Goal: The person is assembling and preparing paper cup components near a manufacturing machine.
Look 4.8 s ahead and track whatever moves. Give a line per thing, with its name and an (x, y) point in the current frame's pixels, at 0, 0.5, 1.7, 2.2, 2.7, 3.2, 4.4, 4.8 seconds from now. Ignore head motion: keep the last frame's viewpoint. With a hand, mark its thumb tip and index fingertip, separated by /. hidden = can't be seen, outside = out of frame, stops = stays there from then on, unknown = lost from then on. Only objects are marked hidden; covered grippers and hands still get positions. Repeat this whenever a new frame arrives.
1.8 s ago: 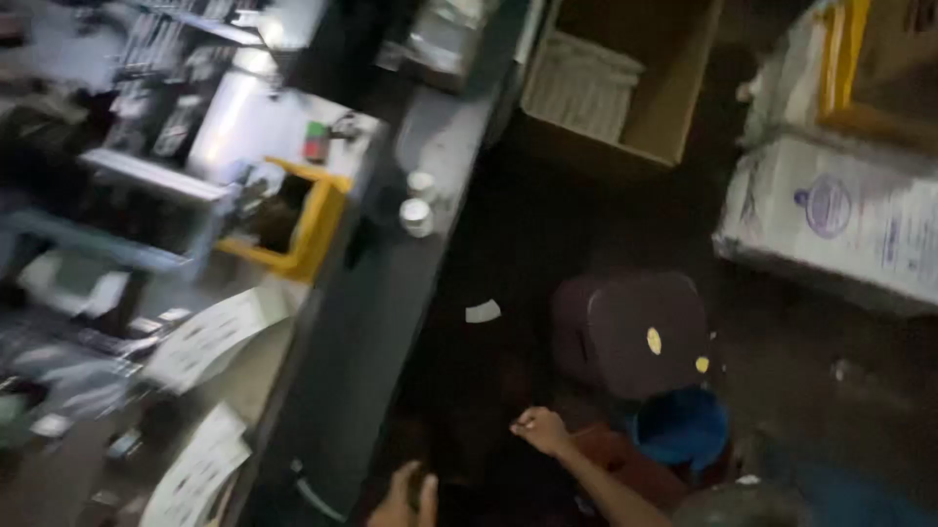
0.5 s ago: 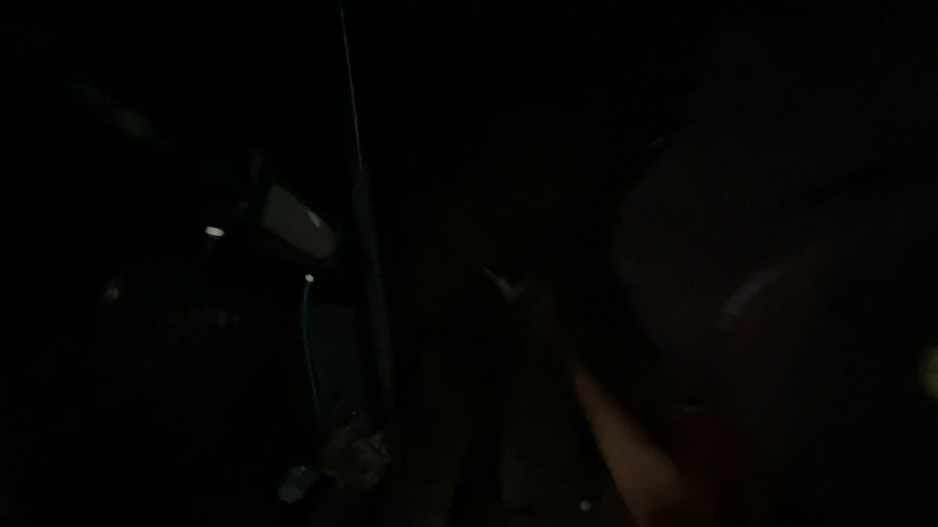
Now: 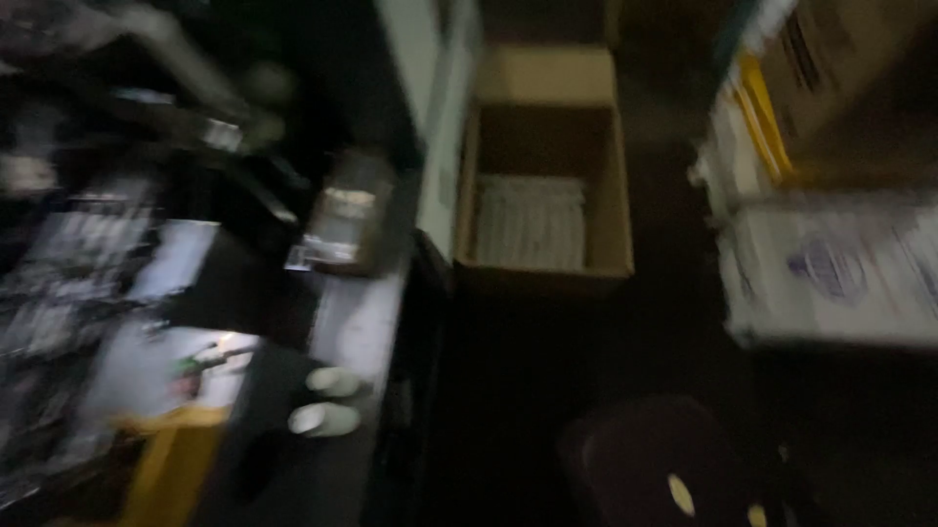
stack of printed paper cup blanks: outside outside outside outside (329, 519) (340, 507) outside outside
stack of printed paper cup blanks: outside outside (391, 423) (251, 498) stops

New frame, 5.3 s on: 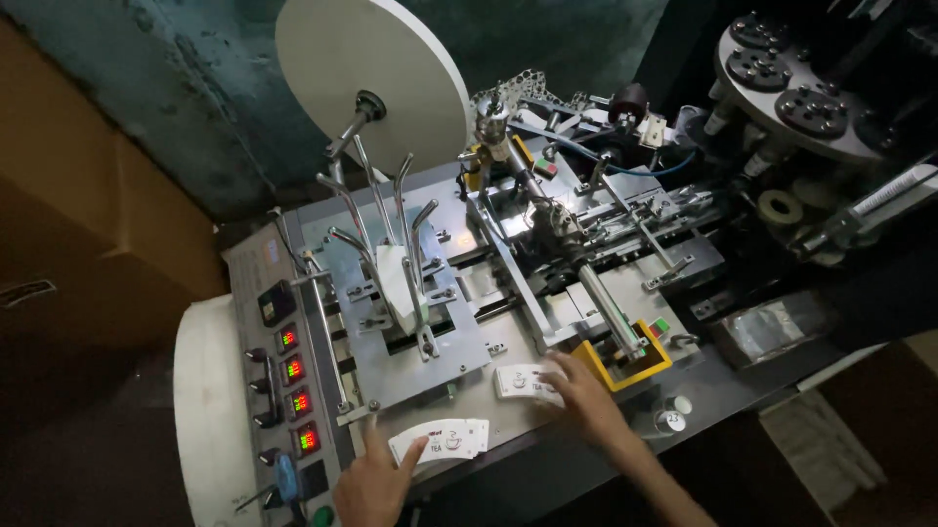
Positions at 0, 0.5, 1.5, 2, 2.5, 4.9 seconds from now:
stack of printed paper cup blanks: (441, 441) (421, 445) (448, 413) (427, 421) (424, 436) (424, 436)
stack of printed paper cup blanks: (531, 384) (537, 378) (537, 378) (509, 370) hidden hidden
left hand: (425, 440)/(371, 417) (490, 421)/(502, 399) (439, 413)/(400, 389) (438, 406)/(414, 389) (489, 423)/(508, 402) (529, 455)/(536, 413)
right hand: (542, 400)/(541, 375) (527, 454)/(538, 373) (481, 408)/(497, 382) (544, 385)/(541, 363) (528, 396)/(507, 367) (567, 417)/(557, 382)

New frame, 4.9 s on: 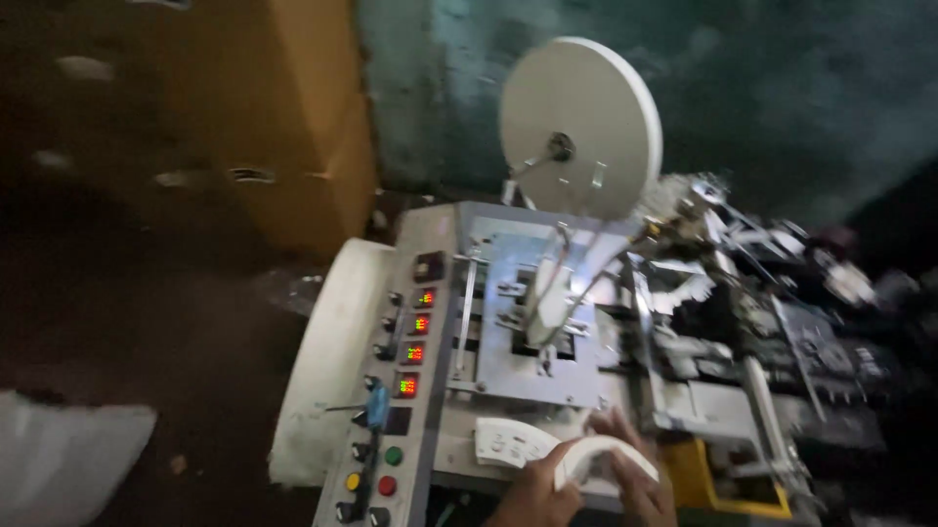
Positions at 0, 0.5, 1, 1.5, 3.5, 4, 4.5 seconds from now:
stack of printed paper cup blanks: (514, 444) (514, 444) (522, 397) (519, 408) hidden hidden (556, 451)
stack of printed paper cup blanks: hidden (663, 382) (663, 382) (604, 373) hidden hidden hidden
left hand: (581, 490)/(592, 450) (575, 491)/(567, 431) (497, 434)/(450, 387) (479, 433)/(489, 407) unknown
right hand: (623, 462)/(613, 424) (597, 430)/(585, 403) (538, 432)/(564, 396) (597, 425)/(605, 412) unknown

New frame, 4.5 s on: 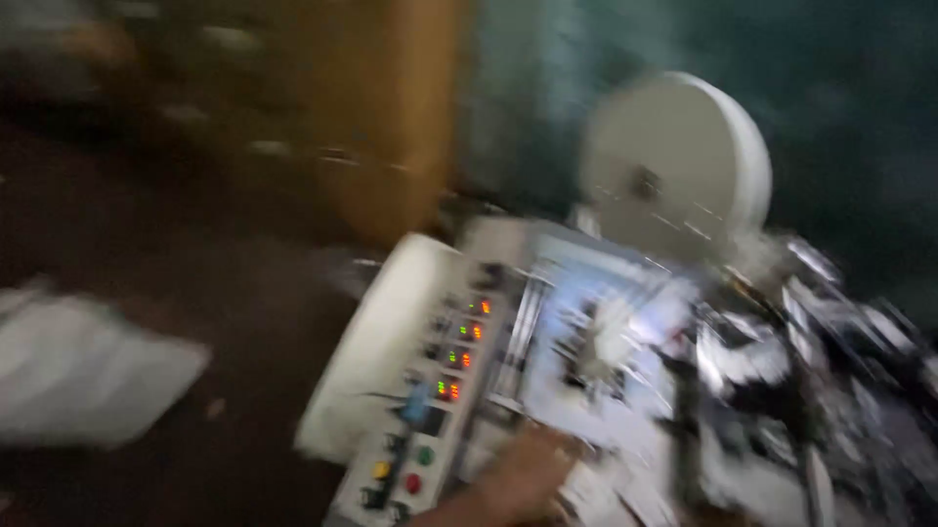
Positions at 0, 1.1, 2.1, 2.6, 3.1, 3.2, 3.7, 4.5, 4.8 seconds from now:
stack of printed paper cup blanks: (589, 495) (607, 484) (581, 471) (557, 478) (613, 525) outside outside outside outside
left hand: (566, 479)/(552, 408) (586, 473)/(607, 459) (576, 465)/(562, 433) (551, 476)/(517, 446) outside/(584, 470) outside/(603, 463) outside outside outside
right hand: (641, 519)/(649, 492) (626, 515)/(654, 430) (600, 474)/(589, 445) (578, 486)/(580, 465) outside/(638, 524) outside/(639, 525) outside outside outside

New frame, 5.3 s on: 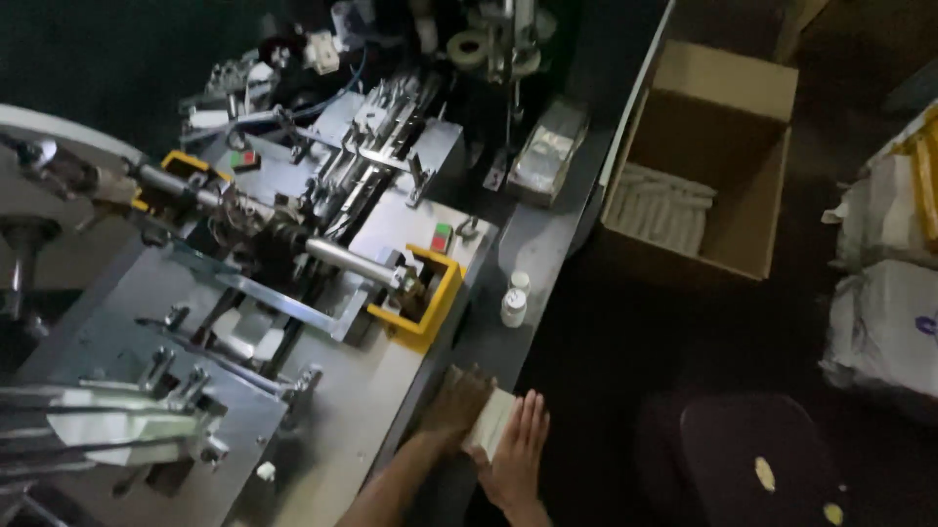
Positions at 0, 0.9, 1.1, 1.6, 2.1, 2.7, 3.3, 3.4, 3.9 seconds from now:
stack of printed paper cup blanks: (490, 419) (453, 421) (458, 427) (480, 409) outside outside outside outside hidden
left hand: (467, 424)/(485, 367) (444, 457)/(454, 394) (447, 443)/(465, 378) (470, 416)/(477, 368) outside outside outside outside outside
right hand: (466, 436)/(506, 398) (462, 448)/(477, 387) (452, 443)/(484, 382) unknown

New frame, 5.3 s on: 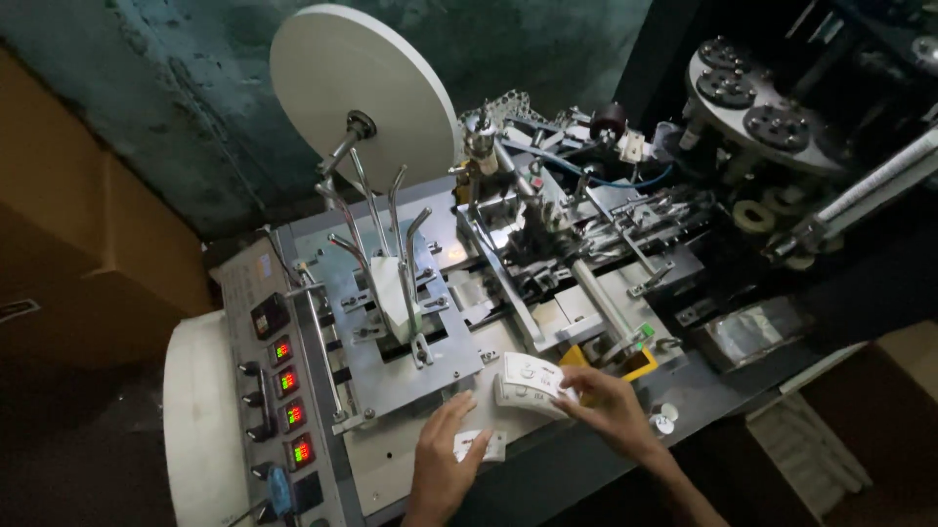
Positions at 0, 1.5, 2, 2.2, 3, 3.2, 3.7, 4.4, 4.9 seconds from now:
stack of printed paper cup blanks: (528, 398) (528, 398) (528, 398) (528, 398) (528, 398) (528, 398) (528, 398) (528, 398) (577, 376)
thin stack of printed paper cup blanks: (476, 446) (476, 403) (471, 425) (474, 430) (508, 429) (508, 429) (508, 429) (475, 423) (505, 435)
left hand: (489, 435)/(470, 399) (478, 419)/(461, 393) (464, 460)/(450, 412) (464, 462)/(449, 411) (520, 419)/(505, 386) (490, 397)/(477, 372) (442, 422)/(420, 391) (466, 456)/(452, 413) (513, 438)/(487, 396)
right hand: (559, 404)/(559, 387) (506, 435)/(503, 409) (501, 442)/(495, 427) (525, 420)/(519, 397) (534, 440)/(525, 411) (510, 412)/(518, 398) (490, 449)/(484, 416) (502, 441)/(497, 430) (583, 405)/(581, 386)

